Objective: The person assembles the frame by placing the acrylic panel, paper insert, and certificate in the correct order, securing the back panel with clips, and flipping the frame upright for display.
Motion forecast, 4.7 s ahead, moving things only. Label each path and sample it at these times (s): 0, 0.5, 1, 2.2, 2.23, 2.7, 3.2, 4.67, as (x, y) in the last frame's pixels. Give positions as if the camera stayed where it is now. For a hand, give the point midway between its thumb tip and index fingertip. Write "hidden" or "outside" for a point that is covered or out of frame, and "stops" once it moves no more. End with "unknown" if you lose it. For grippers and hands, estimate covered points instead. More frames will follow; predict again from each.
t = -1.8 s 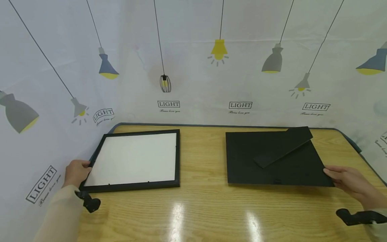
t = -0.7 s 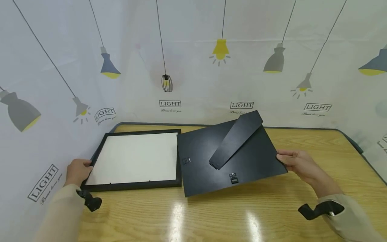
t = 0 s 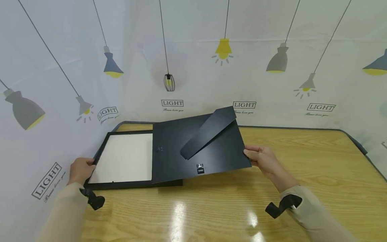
black back panel with stand: (200, 147) (176, 147) (161, 151) (146, 153) (146, 153) (141, 154) (138, 155) (138, 155)
black picture frame: (138, 158) (128, 159) (117, 159) (137, 159) stops
right hand: (242, 147) (218, 148) (202, 151) (186, 153) (185, 153) (179, 156) (176, 157) (176, 162)

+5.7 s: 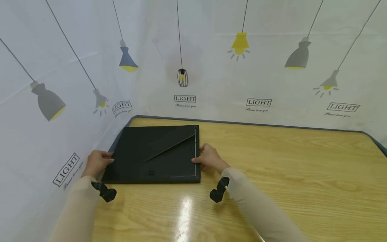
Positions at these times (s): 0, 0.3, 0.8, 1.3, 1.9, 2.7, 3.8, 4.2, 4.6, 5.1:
black back panel with stand: (154, 151) (167, 155) (204, 162) (239, 173) (246, 176) stops
black picture frame: (155, 153) (167, 157) (204, 164) (239, 174) (246, 177) stops
left hand: (118, 156) (128, 160) (159, 167) (189, 172) (197, 170) (197, 165) (198, 166) (199, 167) (199, 167) (201, 157)
right hand: (197, 154) (209, 157) (245, 166) (284, 181) (293, 180) (290, 168) (288, 169) (289, 166) (292, 169) (287, 152)

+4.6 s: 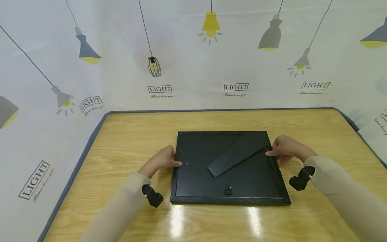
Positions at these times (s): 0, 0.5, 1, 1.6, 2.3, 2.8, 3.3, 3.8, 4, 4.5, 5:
left hand: (179, 160) (181, 150) (200, 140) (208, 140) (208, 141) (208, 141) (208, 143) (207, 142) (205, 143) (207, 163) (210, 187)
right hand: (269, 153) (265, 137) (240, 135) (236, 137) (237, 138) (236, 139) (236, 140) (235, 141) (234, 139) (239, 157) (248, 190)

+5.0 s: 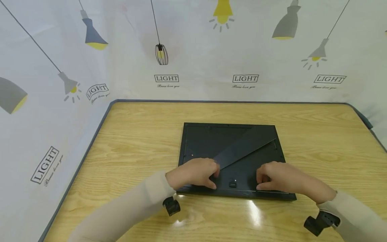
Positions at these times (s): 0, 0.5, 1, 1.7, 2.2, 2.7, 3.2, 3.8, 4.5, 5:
left hand: (215, 180) (211, 184) (211, 182) (211, 182) (210, 182) (211, 178) (216, 167) (227, 155) (230, 153) (228, 152)
right hand: (254, 185) (255, 188) (255, 187) (253, 186) (252, 185) (254, 185) (261, 158) (271, 132) (272, 126) (272, 118)

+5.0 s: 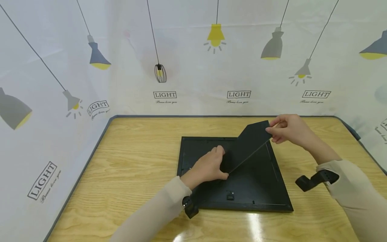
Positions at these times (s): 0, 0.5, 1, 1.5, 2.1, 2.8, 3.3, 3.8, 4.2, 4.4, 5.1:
black back panel with stand: (231, 169) (230, 170) (230, 169) (229, 170) (229, 170) (229, 170) (229, 170) (229, 170) (229, 170) (230, 170) (229, 178)
black picture frame: (231, 171) (231, 171) (231, 171) (231, 171) (231, 171) (231, 171) (231, 171) (229, 171) (229, 171) (230, 171) (228, 180)
left hand: (225, 163) (221, 163) (221, 162) (219, 164) (209, 169) (184, 183) (176, 196) (180, 199) (180, 200) (180, 201) (176, 211)
right hand: (265, 129) (255, 127) (257, 125) (262, 129) (271, 149) (287, 181) (287, 199) (283, 202) (282, 204) (282, 204) (287, 214)

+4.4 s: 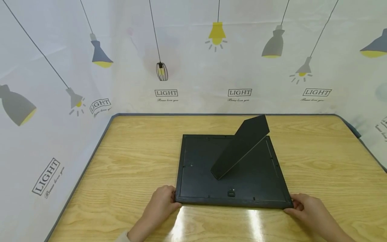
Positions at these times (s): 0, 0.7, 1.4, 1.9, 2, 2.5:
black back panel with stand: (230, 167) (229, 176) (232, 173) (235, 167) (235, 166) (235, 156)
black picture frame: (230, 169) (229, 178) (233, 176) (237, 172) (237, 170) (239, 162)
left hand: (182, 198) (177, 207) (176, 199) (177, 180) (176, 178) (173, 164)
right hand: (282, 201) (287, 210) (299, 202) (312, 191) (313, 189) (319, 168)

